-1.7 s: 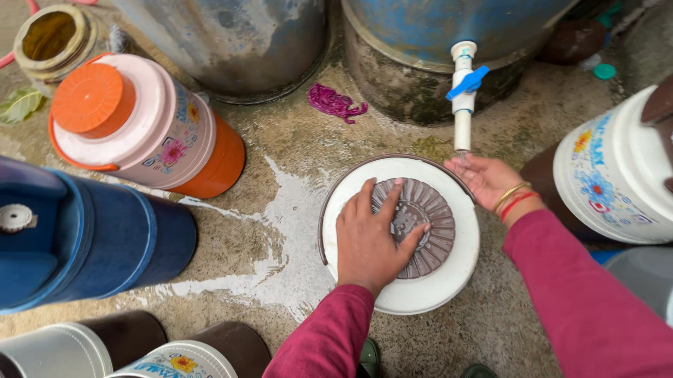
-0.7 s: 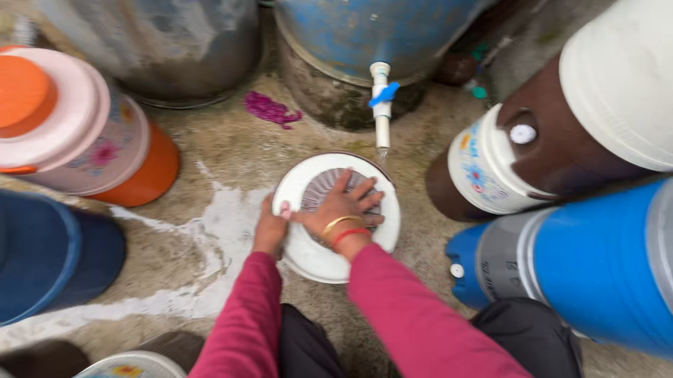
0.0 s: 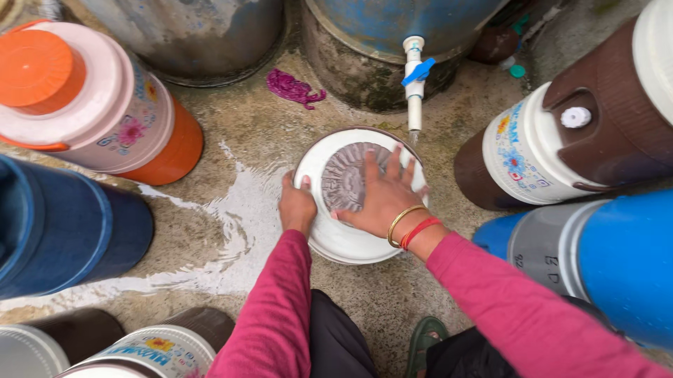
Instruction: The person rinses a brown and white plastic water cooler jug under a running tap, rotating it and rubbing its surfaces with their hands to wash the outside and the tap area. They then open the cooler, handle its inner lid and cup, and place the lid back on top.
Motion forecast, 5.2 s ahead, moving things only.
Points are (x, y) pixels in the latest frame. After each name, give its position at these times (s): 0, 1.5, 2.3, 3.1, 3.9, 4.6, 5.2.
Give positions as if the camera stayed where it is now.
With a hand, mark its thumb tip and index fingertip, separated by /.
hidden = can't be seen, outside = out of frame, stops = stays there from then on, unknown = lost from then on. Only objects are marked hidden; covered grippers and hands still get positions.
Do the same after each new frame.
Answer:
brown and white water cooler jug: (360, 198) (364, 202) (301, 176) stops
round brown screw lid: (360, 182) (370, 185) (452, 160) (457, 153) (474, 157) (428, 190) (399, 156)
white inner lid: hidden hidden (396, 141) (389, 117) (316, 92) (304, 112) (314, 107)
left hand: (303, 179)/(290, 172) (312, 182)/(295, 173) (363, 180)/(353, 153) (358, 156)/(379, 122) (305, 115)/(300, 108) (311, 131)/(296, 128) (316, 118)/(297, 111)
right hand: (340, 223)/(368, 154) (384, 234)/(342, 172) (492, 146)/(453, 133) (507, 137)/(466, 129) (484, 171)/(498, 155) (416, 209)/(442, 213) (399, 171)/(418, 158)

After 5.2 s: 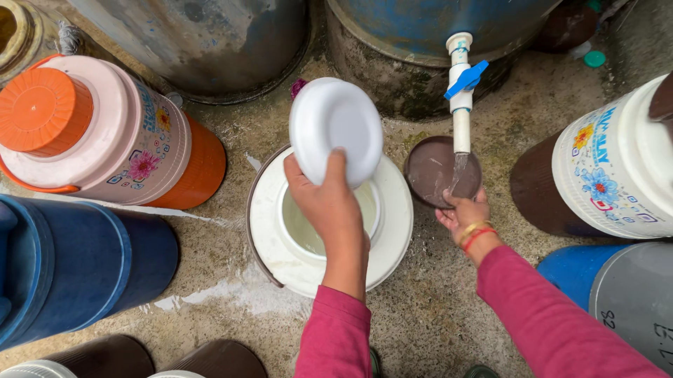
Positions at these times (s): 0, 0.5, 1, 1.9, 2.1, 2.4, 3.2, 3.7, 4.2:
round brown screw lid: (443, 172) (447, 188) (438, 201) (551, 198) (549, 236) (528, 240) (471, 288) (517, 226) (469, 184)
white inner lid: (336, 133) (374, 140) (379, 143) (408, 158) (449, 204) (449, 192) (449, 189) (430, 192) (333, 163)
left hand: (338, 148)/(317, 139) (370, 142)/(345, 136) (376, 149)/(344, 136) (392, 155)/(380, 149) (438, 195)/(420, 190) (432, 168)/(422, 173) (441, 179)/(437, 174) (434, 215)/(418, 199) (359, 199)/(328, 183)
right hand: (443, 191)/(466, 173) (455, 205)/(465, 185) (451, 214)/(454, 187) (579, 212)/(579, 182) (578, 229)/(573, 197) (551, 234)/(534, 201) (490, 257)/(434, 227) (551, 218)/(535, 196) (497, 200)/(493, 179)

